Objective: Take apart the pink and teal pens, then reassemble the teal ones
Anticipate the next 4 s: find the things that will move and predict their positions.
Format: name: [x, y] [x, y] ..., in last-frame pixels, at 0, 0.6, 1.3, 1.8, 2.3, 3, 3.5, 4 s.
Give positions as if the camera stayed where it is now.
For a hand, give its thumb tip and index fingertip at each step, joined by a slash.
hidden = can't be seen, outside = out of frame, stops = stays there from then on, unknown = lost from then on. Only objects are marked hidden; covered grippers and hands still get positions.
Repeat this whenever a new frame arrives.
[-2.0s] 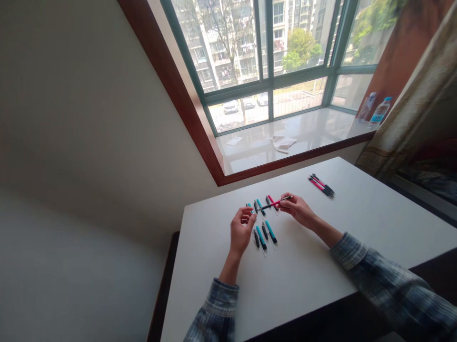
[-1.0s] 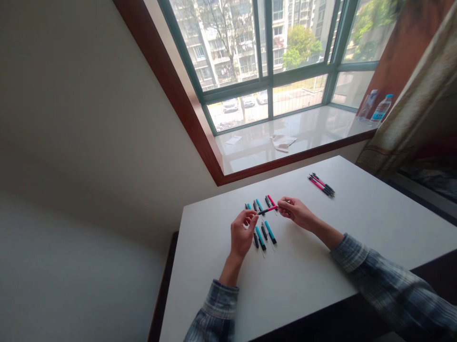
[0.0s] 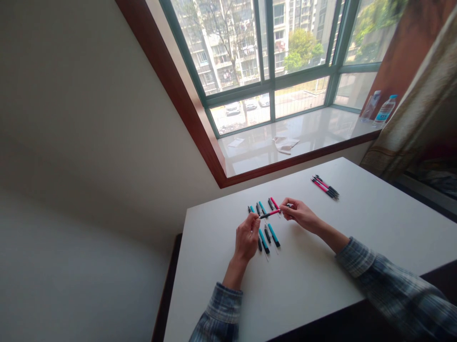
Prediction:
pink pen barrel with black grip: [273, 213] [272, 213] [273, 214] [275, 218] [275, 224] [285, 210] [283, 215] [285, 209]
small silver pen tip: [259, 219] hidden hidden hidden [260, 222] [272, 224] [273, 228] [280, 215]
left hand: [259, 220]/[260, 225] [257, 218]/[256, 230] [258, 219]/[256, 231] [258, 219]/[256, 232] [258, 219]/[255, 234] [272, 228]/[272, 226] [277, 230]/[270, 233] [269, 225]/[266, 232]
right hand: [281, 207]/[284, 211] [280, 211]/[278, 209] [282, 209]/[279, 203] [281, 211]/[274, 213] [283, 229]/[274, 228] [277, 222]/[277, 221] [276, 229]/[272, 229] [280, 216]/[282, 216]

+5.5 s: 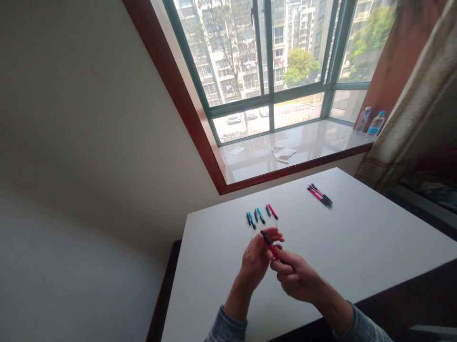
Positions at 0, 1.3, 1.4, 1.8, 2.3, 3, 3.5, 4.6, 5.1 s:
pink pen barrel with black grip: [273, 252] [261, 229] [262, 228] [263, 229] [267, 230] stops
black pen top with clip: [265, 237] [254, 221] [254, 221] [255, 222] [257, 221] [256, 223] stops
left hand: [260, 233]/[276, 234] [254, 220]/[254, 222] [254, 220]/[254, 222] [256, 221]/[255, 222] [256, 221]/[257, 221] [259, 223]/[257, 224] [259, 223]/[255, 225] [260, 223]/[256, 224] [256, 222]/[253, 224]
right hand: [275, 247]/[268, 258] [262, 230]/[263, 230] [262, 226]/[262, 228] [261, 229]/[263, 230] [263, 223]/[263, 233] [261, 230]/[261, 230] [262, 226]/[262, 234] [262, 227]/[263, 233] [261, 230]/[262, 232]

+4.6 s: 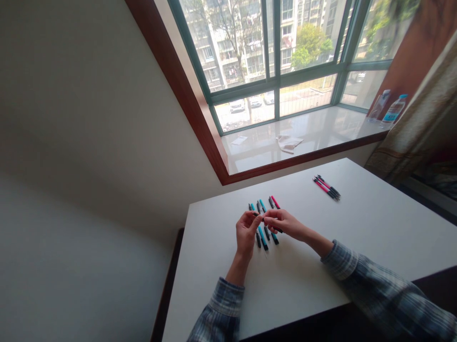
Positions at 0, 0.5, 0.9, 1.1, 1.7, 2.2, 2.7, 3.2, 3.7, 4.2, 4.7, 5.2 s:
pink pen barrel with black grip: [269, 223] [269, 225] [272, 225] [273, 225] [273, 225] [278, 228] [284, 231] [306, 240] [302, 242] [303, 239] [287, 224] [297, 209]
black pen top with clip: [257, 215] [257, 217] [248, 213] [246, 214] [250, 223] hidden hidden hidden hidden [251, 224] [265, 231] [260, 222]
thin white ink refill: hidden hidden hidden hidden hidden hidden [266, 225] [289, 230] [289, 228] [288, 227] [289, 229] [290, 231]
left hand: [262, 216]/[258, 216] [258, 215]/[255, 217] [245, 212]/[245, 210] [242, 211]/[244, 211] [263, 216]/[264, 218] [249, 211]/[247, 213] [245, 211]/[245, 211] [248, 212]/[247, 215] [254, 213]/[253, 216] [261, 216]/[260, 219] [275, 226]/[274, 226] [265, 223]/[267, 216]
right hand: [264, 220]/[265, 226] [264, 223]/[264, 225] [264, 223]/[265, 224] [264, 222]/[266, 223] [264, 220]/[265, 223] [265, 218]/[266, 221] [274, 234]/[277, 237] [302, 241]/[306, 246] [297, 241]/[301, 247] [292, 238]/[295, 242] [273, 226]/[273, 226] [289, 211]/[290, 213]

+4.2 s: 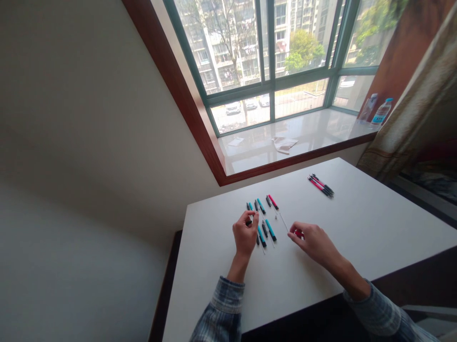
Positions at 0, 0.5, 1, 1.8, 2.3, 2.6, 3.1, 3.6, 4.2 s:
pink pen barrel with black grip: [298, 234] [284, 220] [293, 206] [288, 213] [287, 213] [288, 211] [291, 210] [290, 210] [283, 226]
black pen top with clip: [249, 221] [262, 227] [258, 219] [263, 222] [261, 221] [261, 220] [265, 216] [267, 219] [267, 223]
left hand: [258, 213]/[257, 217] [272, 223]/[271, 223] [262, 219]/[265, 213] [269, 220]/[270, 216] [265, 218]/[269, 219] [264, 220]/[267, 214] [269, 220]/[267, 208] [272, 225]/[270, 211] [273, 226]/[271, 212]
right hand: [289, 233]/[292, 237] [270, 222]/[270, 222] [285, 208]/[286, 210] [280, 216]/[281, 217] [279, 216]/[281, 217] [281, 212]/[283, 215] [285, 214]/[284, 214] [283, 212]/[284, 213] [272, 226]/[266, 224]

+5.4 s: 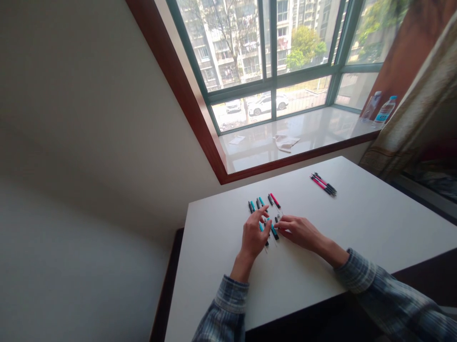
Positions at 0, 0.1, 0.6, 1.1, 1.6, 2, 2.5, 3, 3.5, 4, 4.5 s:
pink pen barrel with black grip: hidden hidden hidden hidden [294, 220] [292, 219] [282, 208] [278, 216] [278, 212] [282, 205] [294, 213]
left hand: [270, 221]/[269, 206] [270, 221]/[270, 206] [270, 221]/[270, 207] [267, 219]/[271, 211] [268, 219]/[273, 215] [269, 219]/[274, 216] [272, 219]/[275, 213] [276, 219]/[278, 215] [278, 220]/[275, 219] [275, 217]/[272, 218] [270, 215]/[269, 216]
right hand: [280, 228]/[275, 230] [281, 228]/[276, 230] [283, 227]/[279, 229] [288, 222]/[284, 222] [291, 220]/[289, 223] [290, 221]/[287, 223] [283, 214]/[273, 207] [280, 221]/[276, 216] [284, 208]/[282, 206] [288, 202]/[283, 199] [298, 218]/[292, 215]

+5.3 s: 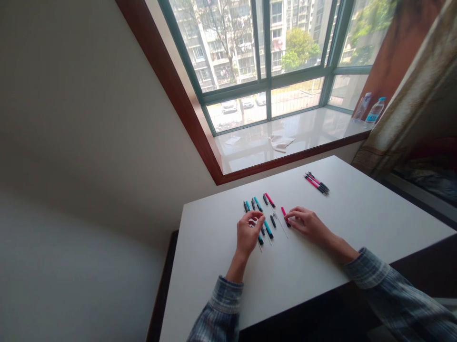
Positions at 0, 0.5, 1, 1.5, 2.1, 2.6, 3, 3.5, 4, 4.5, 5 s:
left hand: [265, 216]/[265, 218] [270, 221]/[271, 222] [280, 226]/[280, 227] [278, 225]/[277, 222] [271, 224]/[273, 224] [270, 223]/[273, 225] [272, 223]/[274, 224] [273, 223]/[276, 223] [272, 223]/[276, 222] stops
right hand: [290, 221]/[285, 220] [288, 225]/[282, 223] [283, 224]/[283, 224] [282, 219]/[281, 219] [276, 217]/[275, 218] [286, 217]/[286, 219] [285, 219]/[285, 220] [283, 219]/[284, 221] [282, 210]/[276, 208] [278, 212]/[272, 209] [285, 212]/[283, 214]

